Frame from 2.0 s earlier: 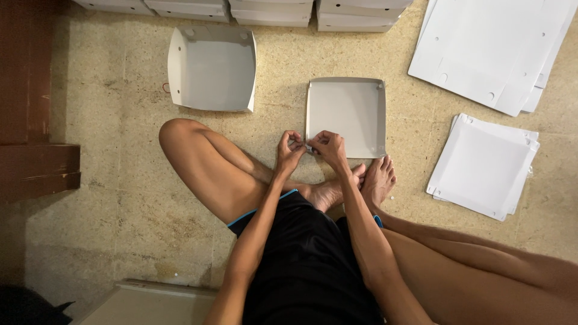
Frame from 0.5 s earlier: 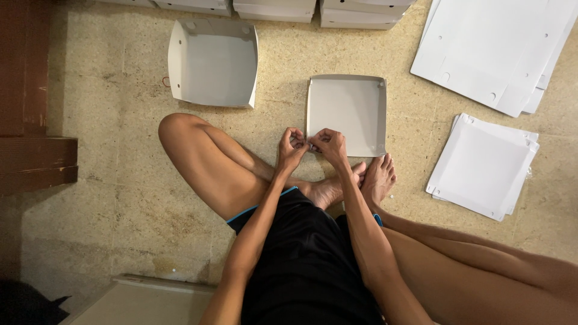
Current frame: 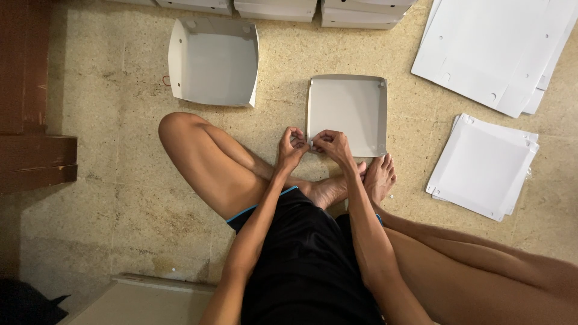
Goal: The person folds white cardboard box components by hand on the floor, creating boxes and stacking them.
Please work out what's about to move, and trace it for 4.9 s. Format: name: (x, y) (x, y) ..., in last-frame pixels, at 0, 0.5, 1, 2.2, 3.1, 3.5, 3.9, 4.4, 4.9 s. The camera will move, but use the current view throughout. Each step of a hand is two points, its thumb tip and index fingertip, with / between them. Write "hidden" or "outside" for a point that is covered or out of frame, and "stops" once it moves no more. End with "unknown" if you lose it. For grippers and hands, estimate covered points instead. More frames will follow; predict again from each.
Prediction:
shallow white cardboard box lid: (348, 116) (349, 114) (350, 113) (327, 112) (310, 112) (302, 102) (301, 101) (300, 103) (309, 111)
left hand: (308, 146)/(301, 134) (313, 143)/(302, 133) (314, 147)/(310, 135) (336, 151)/(333, 135) (352, 138)/(349, 132) (345, 123)/(346, 117) (341, 124)/(344, 117) (342, 128)/(340, 120) (350, 133)/(347, 129)
right hand: (311, 141)/(314, 141) (308, 148)/(312, 142) (313, 145)/(313, 142) (367, 131)/(375, 123) (354, 136)/(352, 127) (349, 124)/(352, 114) (348, 126)/(349, 116) (346, 127)/(350, 122) (356, 136)/(352, 132)

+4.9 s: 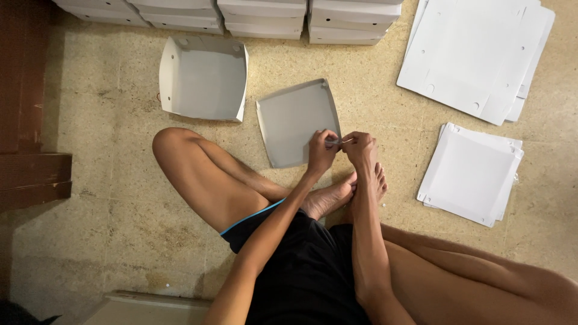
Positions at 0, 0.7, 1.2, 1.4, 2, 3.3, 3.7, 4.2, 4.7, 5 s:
shallow white cardboard box lid: (299, 123) (302, 123) (311, 141) (311, 146) (301, 152) (333, 114) (354, 76) (310, 86) (273, 83) (280, 90)
deep white cardboard box base: (204, 79) (204, 79) (204, 79) (204, 79) (204, 79) (204, 79) (272, 98) (276, 137) stops
left hand: (339, 143)/(336, 139) (347, 154)/(341, 146) (278, 160)/(281, 150) (267, 152)/(267, 144) (254, 144)/(248, 135) (251, 100)/(228, 81) (291, 145)/(293, 126) (262, 139)/(261, 134) (260, 137)/(254, 133) (266, 135)/(259, 135)
right hand: (345, 146)/(341, 142) (351, 137)/(348, 136) (356, 114)/(360, 95) (359, 118)/(353, 111) (350, 143)/(350, 148) (388, 140)/(381, 145) (417, 136)/(412, 130) (361, 124)/(358, 124) (329, 86)/(325, 91) (334, 89)/(331, 95)

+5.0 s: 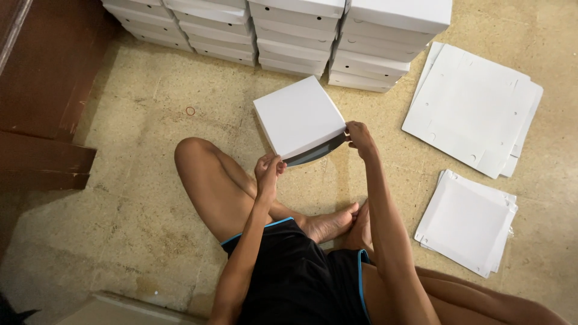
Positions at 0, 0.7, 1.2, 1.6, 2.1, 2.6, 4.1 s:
shallow white cardboard box lid: (299, 118) (307, 120) (308, 115) (304, 111) (314, 99) (303, 105) (307, 129)
left hand: (281, 156)/(275, 155) (281, 157)/(280, 157) (274, 141)/(274, 138) (258, 131)/(260, 126) (273, 119)/(280, 123) (284, 137)/(282, 141) (282, 160)/(271, 157)
right hand: (346, 125)/(343, 130) (352, 138)/(347, 142) (348, 141)/(348, 142) (343, 137)/(341, 139) (308, 137)/(309, 135) (285, 147)/(283, 146) (345, 148)/(343, 157)

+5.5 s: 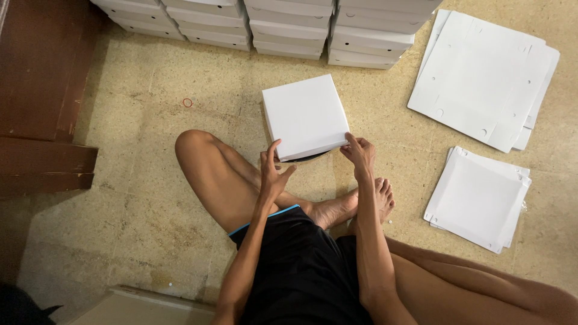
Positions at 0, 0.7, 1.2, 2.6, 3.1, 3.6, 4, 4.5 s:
shallow white cardboard box lid: (306, 116) (306, 112) (307, 111) (302, 111) (303, 110) (324, 127) (325, 129) (322, 148)
deep white cardboard box base: (305, 130) (306, 126) (307, 123) (302, 121) (304, 120) (327, 135) (326, 136) (326, 155)
left hand: (294, 167)/(278, 140) (284, 156)/(279, 137) (284, 156)/(279, 138) (285, 151)/(275, 138) (284, 136)/(270, 128) (322, 166)/(292, 156) (293, 123)/(288, 121) (312, 123)/(299, 99)
right hand: (347, 133)/(347, 142) (346, 132)/(347, 140) (346, 129)/(346, 138) (344, 124)/(346, 125) (347, 125)/(347, 115) (370, 123)/(368, 113) (367, 122)/(365, 112) (344, 120)/(349, 116)

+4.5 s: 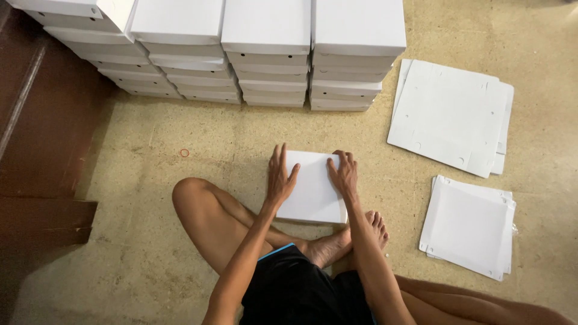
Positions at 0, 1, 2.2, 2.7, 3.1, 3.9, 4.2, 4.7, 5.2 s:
shallow white cardboard box lid: (311, 186) (318, 174) (317, 178) (314, 170) (305, 120) outside outside outside outside
deep white cardboard box base: (311, 192) (317, 182) (317, 185) (313, 177) (303, 127) (214, 24) (213, 24) (206, 35) (199, 37)
left hand: (298, 164)/(285, 143) (282, 182)/(277, 184) (297, 178)/(283, 159) (274, 167)/(267, 149) (214, 149)/(227, 136) (261, 163)/(265, 156) (261, 160)/(263, 155) (169, 60)/(142, 43) (151, 4)/outside
right hand: (329, 159)/(333, 155) (343, 174)/(373, 167) (344, 178)/(354, 166) (340, 167)/(349, 154) (320, 117)/(334, 107) outside outside outside outside

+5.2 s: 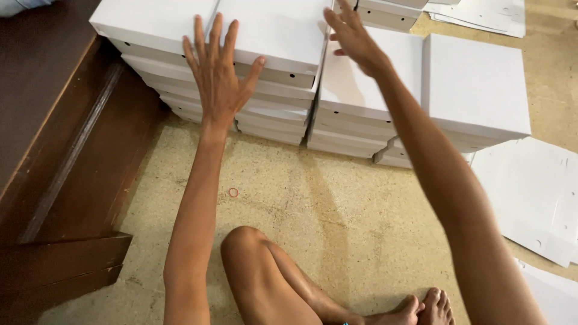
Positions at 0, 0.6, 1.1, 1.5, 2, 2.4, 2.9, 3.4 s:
shallow white cardboard box lid: (269, 27) (237, 25) stops
deep white cardboard box base: (269, 70) (229, 58) stops
large flat die-cut cardboard sheet: (528, 199) (528, 199) (528, 199) (540, 188) (550, 184) outside (536, 230) (461, 270)
left hand: (267, 57)/(237, 18) (333, 254)/(319, 212) (460, 238)/(461, 207) (482, 216)/(464, 197) (510, 190)/(494, 193) (486, 221)/(468, 212) (451, 275)/(442, 272) (412, 281)/(395, 270)
right hand: (328, 9)/outside (516, 206)/(512, 199) (503, 269)/(511, 252) (518, 243)/(537, 217) (554, 229)/(556, 218) outside outside (533, 308)/(518, 304)

